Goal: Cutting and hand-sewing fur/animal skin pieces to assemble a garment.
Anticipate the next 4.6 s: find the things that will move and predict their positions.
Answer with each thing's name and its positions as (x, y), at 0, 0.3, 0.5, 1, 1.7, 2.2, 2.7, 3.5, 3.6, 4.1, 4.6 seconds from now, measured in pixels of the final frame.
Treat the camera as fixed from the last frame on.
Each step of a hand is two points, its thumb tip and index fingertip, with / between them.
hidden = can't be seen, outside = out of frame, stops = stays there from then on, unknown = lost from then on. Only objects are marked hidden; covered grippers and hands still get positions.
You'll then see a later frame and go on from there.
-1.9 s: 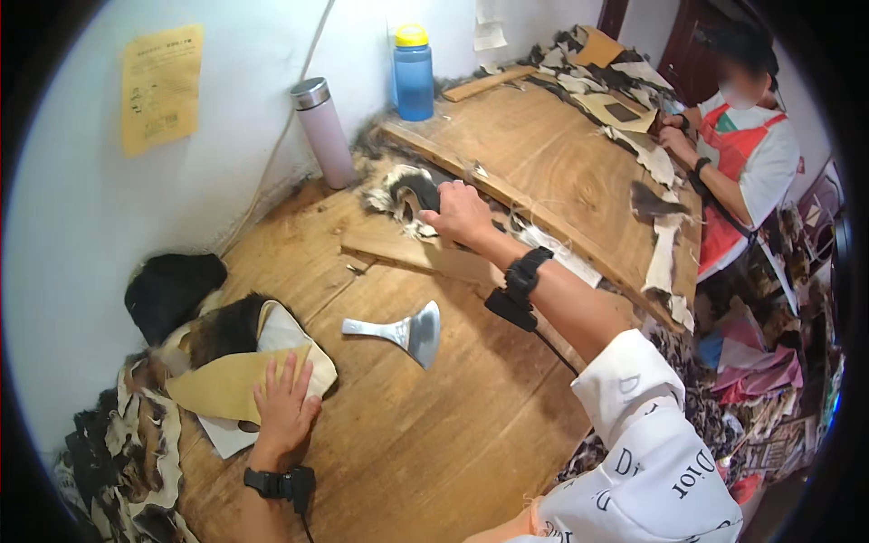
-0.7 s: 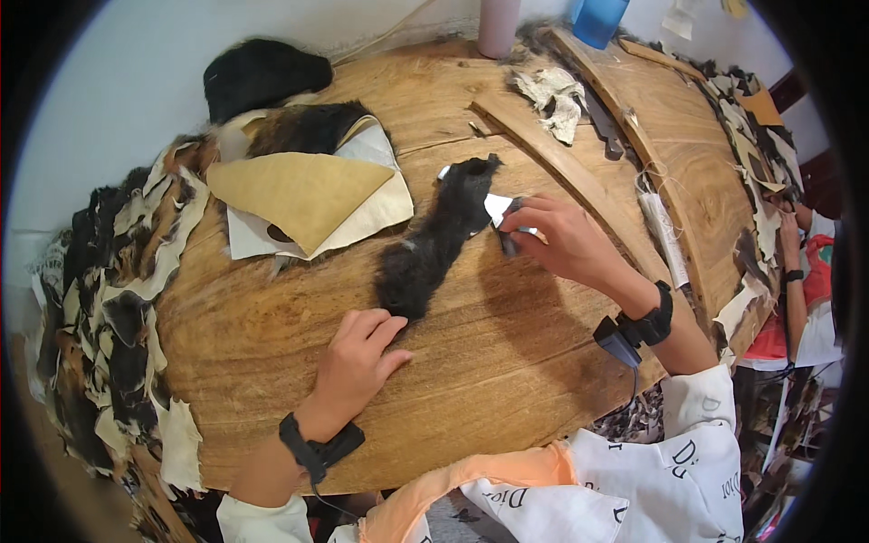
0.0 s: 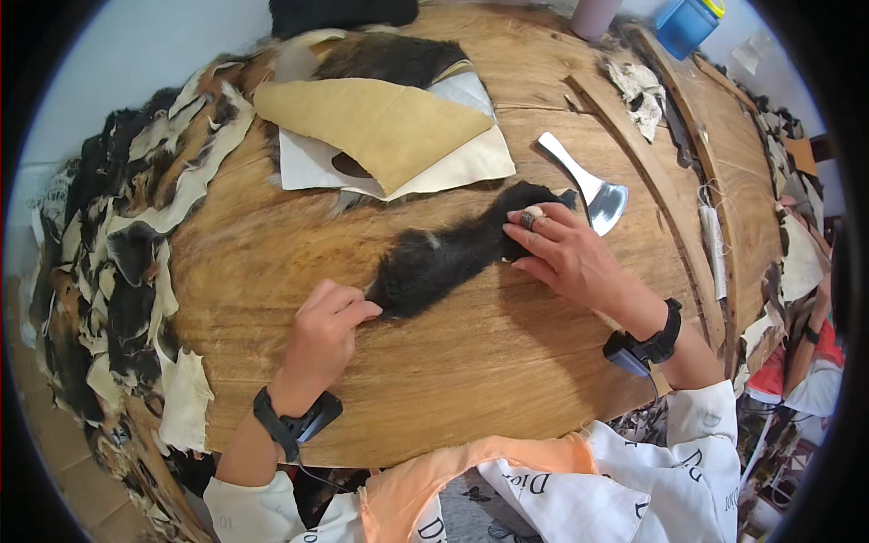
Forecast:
black fur strip with cream backing: (458, 251) (448, 249) (445, 244) (483, 234) (478, 205) (488, 199) (521, 222) (551, 293) (552, 291) (553, 296) (554, 303)
fan-shaped metal knife: (589, 187) (589, 187) (589, 187) (589, 187) (565, 148) (586, 165) (723, 242) (543, 381) (540, 380) (540, 371) (539, 365)
left hand: (353, 316)/(370, 311) (345, 299)/(356, 293) (347, 270)/(354, 263) (386, 240)/(380, 244) (368, 229)/(362, 219) (453, 302)/(438, 229) (475, 320)/(461, 263) (483, 332)/(478, 333) (484, 332)/(478, 334) (475, 330)/(473, 325) (472, 329)/(475, 323)
right hand: (522, 265)/(510, 233) (517, 259)/(513, 230) (536, 244)/(532, 233) (562, 207)/(561, 204) (562, 173)/(567, 168) (583, 184)/(588, 167) (705, 198)/(680, 201) (522, 344)/(514, 333) (520, 343)/(513, 335) (516, 328)/(510, 322) (509, 329)/(502, 322)

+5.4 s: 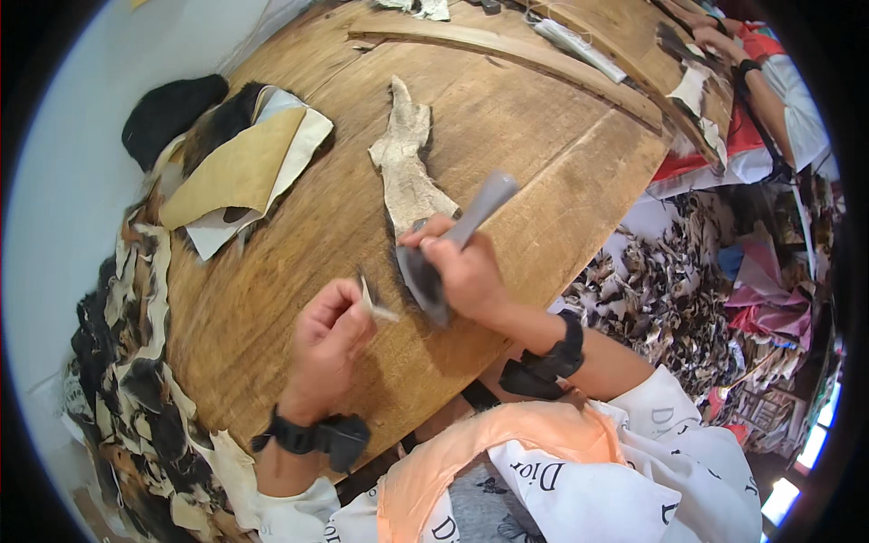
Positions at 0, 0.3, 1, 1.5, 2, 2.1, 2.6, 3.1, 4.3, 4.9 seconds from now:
black fur strip with cream backing: (409, 183) (409, 183) (344, 184) (334, 183) (336, 177) (336, 177) (336, 177) (336, 177) (336, 177) (349, 176)
fan-shaped metal knife: (448, 248) (494, 103) (423, 51) stops
needle with white thread: hidden hidden hidden hidden hidden hidden (563, 36) (548, 24) (316, 19) (338, 136)
white wrapped thread bundle: (580, 49) (580, 49) (580, 49) (580, 49) (580, 49) (580, 49) (550, 46) (580, 54) stops
left hand: (368, 309)/(374, 313) (386, 304)/(386, 316) (287, 250)/(285, 253) (278, 241)/(278, 249) (248, 272)/(245, 270) (235, 284)/(231, 281) (240, 258)/(235, 252) (314, 186)/(307, 169) (133, 234)/(113, 233) (326, 178)/(316, 165)
right hand: (431, 238)/(417, 240) (489, 119)/(484, 112) (435, 98)/(429, 81) (392, 134)/(394, 118) (447, 92)/(443, 78) (511, 70)/(507, 61) (569, 52)/(571, 53) (550, 42)/(557, 44) outside/(331, 1) (355, 127)/(351, 126)

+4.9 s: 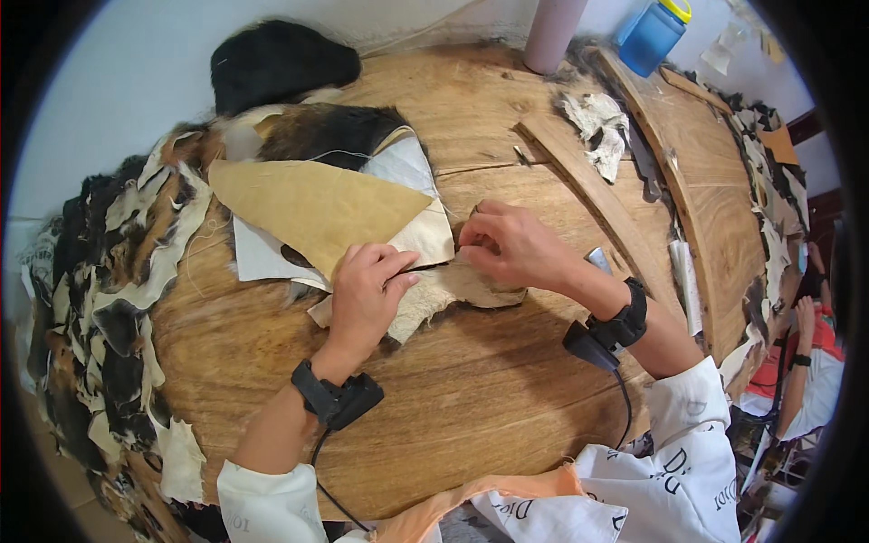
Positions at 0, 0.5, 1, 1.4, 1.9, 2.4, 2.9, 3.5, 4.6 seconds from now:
needle with white thread: (452, 244) (476, 251) (447, 249) (423, 266) (425, 265) (450, 258) (455, 249) (424, 260) (420, 263)
right hand: (474, 249)/(470, 243) (486, 255)/(492, 249) (457, 253)/(457, 244) (438, 285)/(432, 264) (442, 279)/(443, 263) (464, 276)/(461, 254) (469, 259)/(472, 245) (436, 268)/(436, 259) (430, 268)/(432, 237)

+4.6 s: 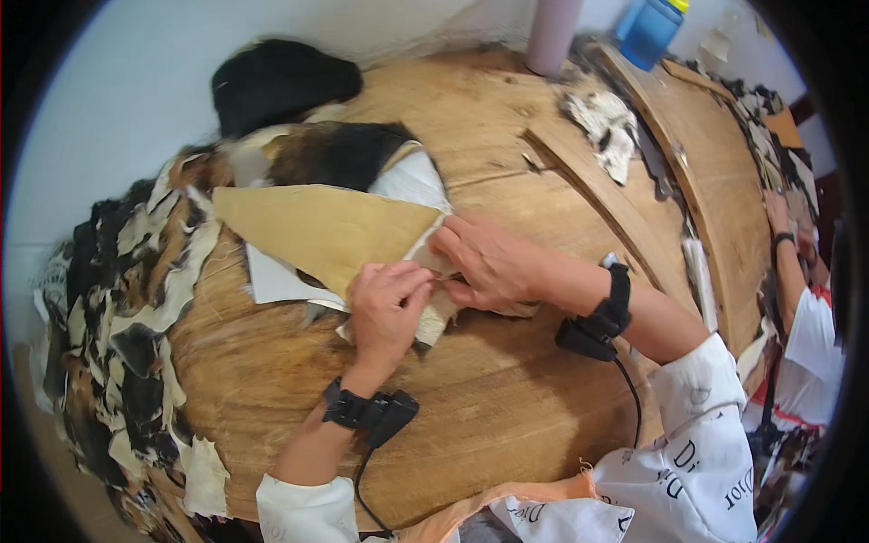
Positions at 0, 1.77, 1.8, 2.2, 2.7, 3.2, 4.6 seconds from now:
black fur strip with cream backing: (441, 303) (472, 283) (473, 284) (468, 287) (456, 296) (473, 284) (463, 286)
needle with white thread: (437, 280) (663, 264) (672, 264) (679, 240) (570, 282) (486, 351) (490, 327)
left hand: (426, 287)/(427, 276) (435, 285)/(444, 271) (435, 284)/(444, 268) (430, 290)/(439, 274) (439, 289)/(446, 277) (434, 288)/(442, 274) (431, 273)/(425, 273)
right hand: (447, 284)/(448, 253) (826, 269)/(822, 265) unknown

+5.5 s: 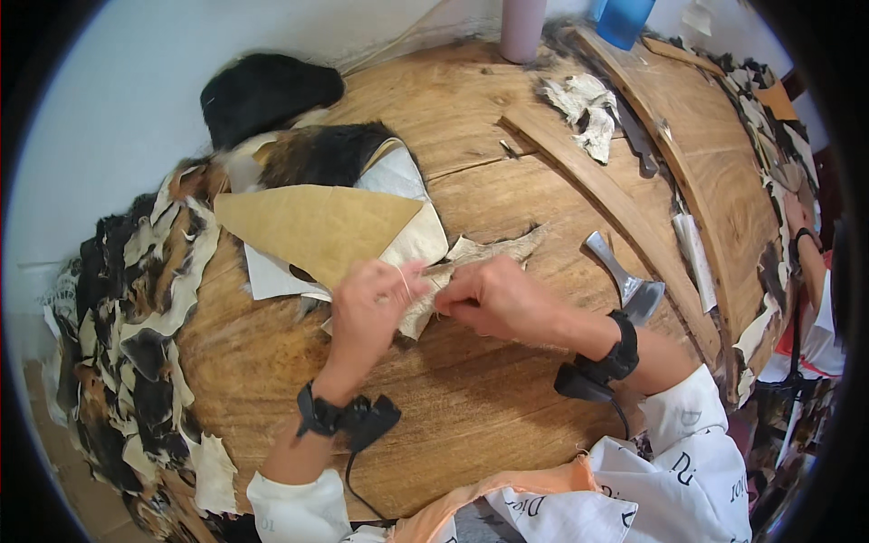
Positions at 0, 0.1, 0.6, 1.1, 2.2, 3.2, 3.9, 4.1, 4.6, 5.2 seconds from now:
black fur strip with cream backing: (443, 274) (444, 276) (451, 273) (450, 274) (416, 299) (416, 299) (416, 299) (416, 299) (416, 299) (399, 306)
tan leather piece: (322, 228) (322, 228) (322, 228) (322, 228) (322, 228) (322, 228) (339, 205) (343, 195) (315, 229) (315, 229)
flat wooden stick: (629, 214) (629, 214) (629, 214) (629, 214) (599, 190) (601, 185) (509, 213) (504, 215) (517, 222) (517, 222)
needle with white thread: (428, 296) (454, 306) (445, 342) (496, 342) (605, 302) (613, 294) (577, 293) (570, 281) (416, 333) (365, 289)
left hand: (435, 306)/(440, 281) (410, 268)/(404, 260) (426, 277)/(425, 266) (410, 262)/(403, 260) (302, 272)/(307, 284) (300, 264)/(274, 256) (307, 201)/(309, 206) (319, 199)/(316, 206) (350, 309)/(338, 286) (362, 307)/(355, 285)
right hand: (453, 304)/(449, 301) (464, 305)/(456, 303) (464, 343)/(452, 344) (535, 338)/(527, 337) (612, 218)/(634, 207) (616, 217)/(642, 215) (541, 250)/(549, 209) (528, 245)/(541, 217) (436, 332)/(432, 329) (383, 295)/(375, 279)

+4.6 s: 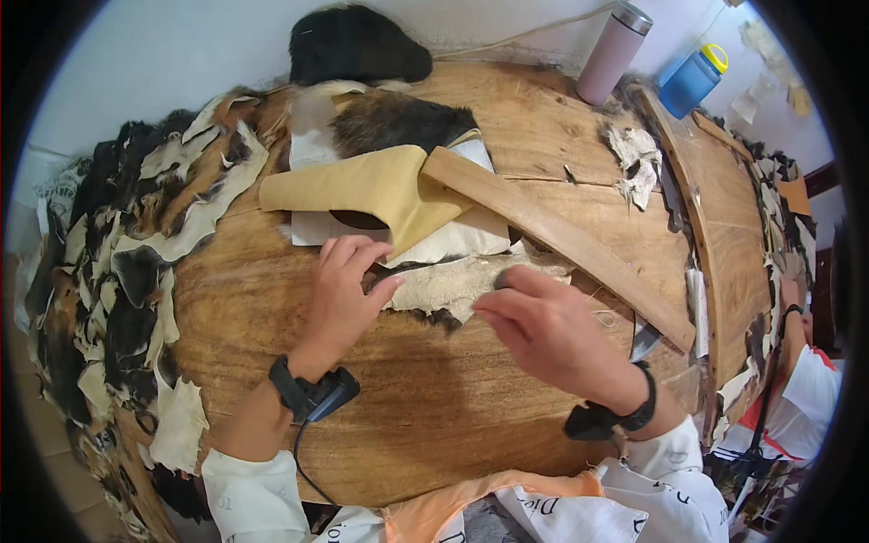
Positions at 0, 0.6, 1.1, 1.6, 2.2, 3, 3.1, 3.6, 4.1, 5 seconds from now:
black fur strip with cream backing: (459, 285) (437, 290) (430, 291) (437, 286) (427, 288) (422, 293) (420, 293) (470, 282) (470, 281) (450, 284)
needle with white thread: (475, 314) (413, 265) (413, 265) (418, 255) (406, 262) (396, 257) (394, 256) (629, 206) (544, 265) (492, 259)
left hand: (397, 280)/(391, 254) (403, 282)/(402, 259) (399, 275)/(401, 260) (401, 269)/(399, 261) (389, 267)/(400, 261) (390, 263)/(396, 252) (390, 265)/(396, 252) (399, 270)/(409, 256) (401, 277)/(411, 265) (394, 279)/(408, 263)
right hand: (495, 316)/(491, 312) (429, 276)/(426, 258) (425, 271)/(424, 258) (436, 252)/(434, 251) (422, 256)/(424, 241) (416, 279)/(409, 260) (413, 283)/(406, 267) (740, 171)/(728, 141) (687, 226)/(684, 209) (471, 318)/(473, 312)

